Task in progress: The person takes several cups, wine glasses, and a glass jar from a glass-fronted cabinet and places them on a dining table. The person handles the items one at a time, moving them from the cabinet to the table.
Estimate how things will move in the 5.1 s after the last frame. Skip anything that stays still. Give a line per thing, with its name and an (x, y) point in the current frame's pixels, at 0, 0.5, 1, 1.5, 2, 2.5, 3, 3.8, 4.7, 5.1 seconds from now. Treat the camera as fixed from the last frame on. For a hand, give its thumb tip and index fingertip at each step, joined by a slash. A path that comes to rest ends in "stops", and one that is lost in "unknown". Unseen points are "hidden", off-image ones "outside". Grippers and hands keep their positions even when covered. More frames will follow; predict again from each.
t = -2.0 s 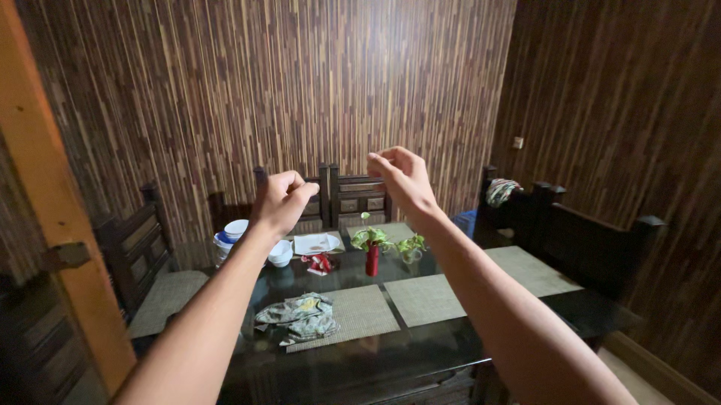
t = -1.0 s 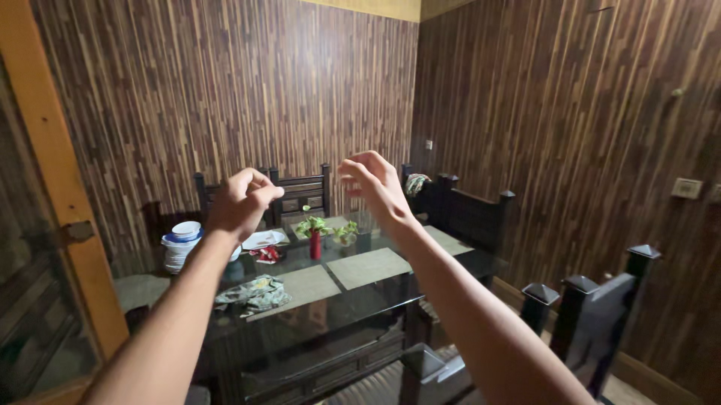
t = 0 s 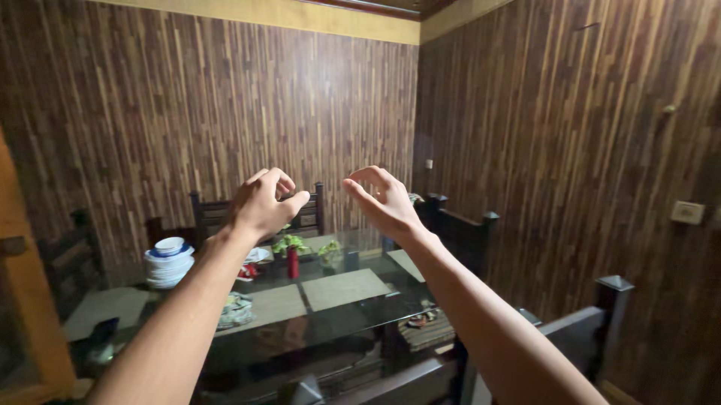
left hand: (305, 196)/(288, 191) (361, 184)/(349, 181) (326, 194)/(310, 190) outside unknown
right hand: (346, 184)/(353, 178) (415, 160)/(413, 159) (380, 166)/(375, 166) (152, 188)/(144, 190) unknown

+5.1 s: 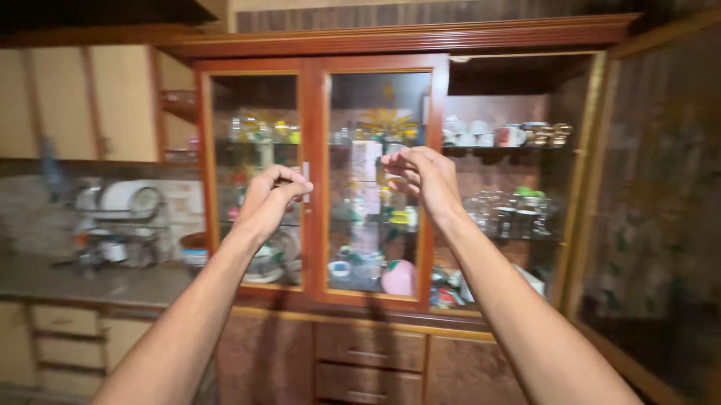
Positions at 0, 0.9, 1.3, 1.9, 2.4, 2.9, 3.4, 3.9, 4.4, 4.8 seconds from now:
left hand: (308, 185)/(303, 183) (459, 158)/(454, 162) (462, 168)/(456, 174) (479, 172)/(476, 170) (484, 176)/(481, 174) (480, 174)/(476, 170) (487, 170)/(485, 168) (484, 167)/(485, 167) (481, 169)/(482, 169) (477, 167)/(477, 166)
right hand: (407, 150)/(397, 155) (516, 149)/(524, 163) (510, 164)/(509, 172) (515, 170)/(511, 174) (516, 178)/(512, 179) (507, 173)/(512, 173) (511, 172)/(511, 172) (475, 176)/(476, 157) (486, 172)/(490, 172) (506, 158)/(510, 157)

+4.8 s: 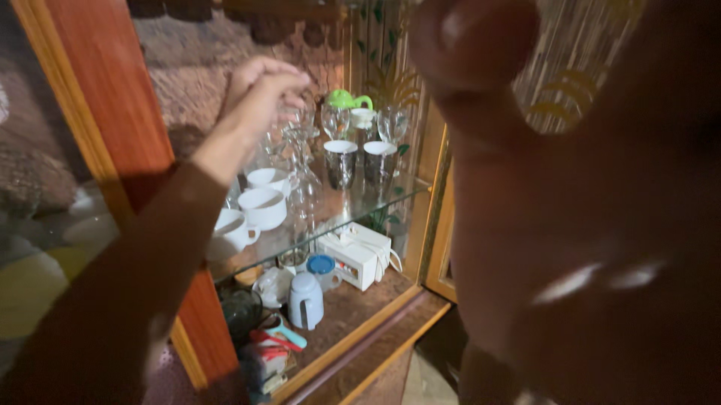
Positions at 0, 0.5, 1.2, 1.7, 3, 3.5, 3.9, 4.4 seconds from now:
left hand: (303, 78)/(296, 75) (321, 47)/(314, 44) (332, 88)/(329, 84) (332, 65)/(330, 62) (322, 94)/(315, 91) (340, 110)/(330, 102) (378, 141)/(366, 133) (371, 182)/(361, 174)
right hand: (424, 40)/(420, 35) (442, 36)/(441, 26) outside unknown

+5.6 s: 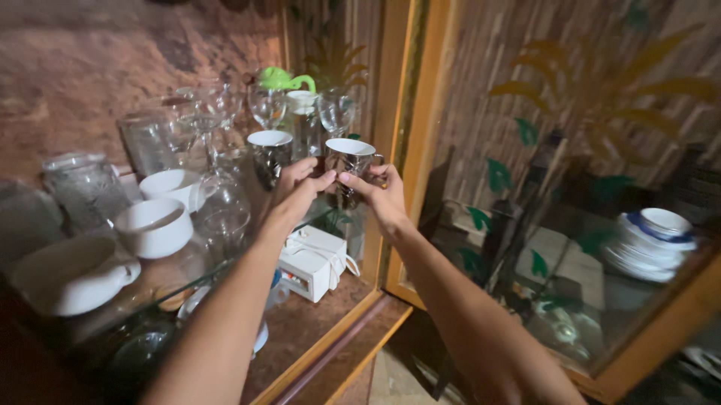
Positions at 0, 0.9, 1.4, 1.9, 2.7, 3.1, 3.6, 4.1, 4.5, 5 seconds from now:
dark metallic patterned mug with white interior: (349, 170) (536, 203) outside hidden hidden hidden outside outside outside outside
left hand: (332, 175)/(333, 169) (515, 176)/(500, 177) outside unknown
right hand: (347, 178)/(370, 173) (589, 190)/(609, 179) outside unknown

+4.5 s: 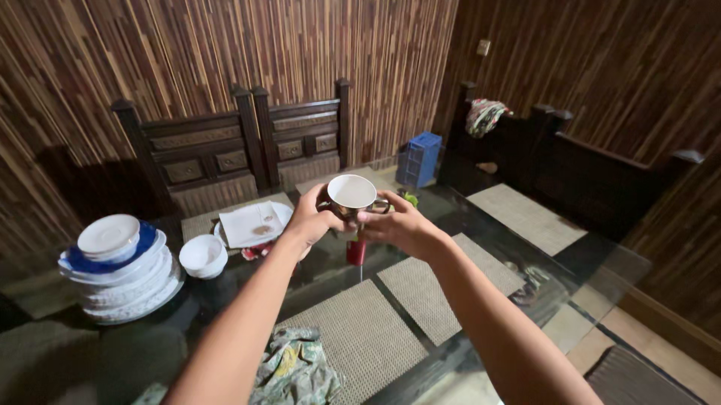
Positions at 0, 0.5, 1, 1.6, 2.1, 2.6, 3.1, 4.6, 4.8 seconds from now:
dark metallic patterned mug with white interior: (351, 202) (345, 235) (344, 265) (348, 272) (340, 282) (341, 286) (348, 284) (339, 252) (339, 252)
left hand: (347, 230)/(343, 193) (343, 241)/(338, 219) (334, 241)/(328, 241) (344, 252)/(347, 249) (337, 258)/(332, 253) (338, 261)/(336, 252) (344, 259)/(341, 253) (223, 190)/(225, 196) (203, 190)/(195, 193)
right hand: (367, 218)/(367, 195) (360, 210)/(351, 221) (355, 232)/(349, 240) (361, 241)/(357, 246) (350, 246)/(346, 252) (348, 248)/(345, 255) (354, 247)/(352, 254) (275, 166)/(286, 181) (269, 157)/(278, 177)

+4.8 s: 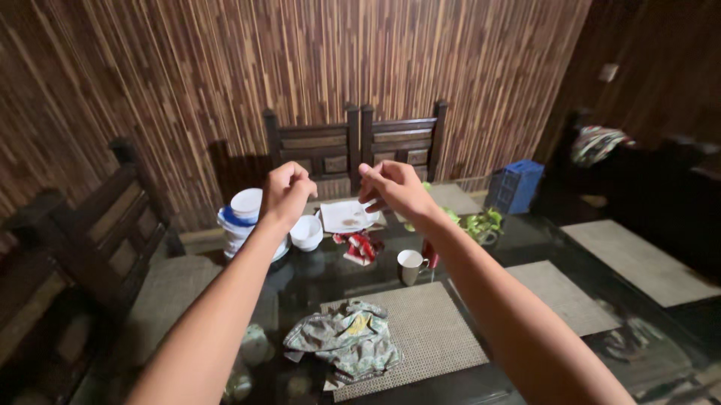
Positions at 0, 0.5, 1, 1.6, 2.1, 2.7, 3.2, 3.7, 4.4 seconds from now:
left hand: (310, 185)/(305, 187) (243, 191)/(245, 191) outside unknown
right hand: (364, 165)/(368, 183) (351, 185)/(352, 205) outside unknown

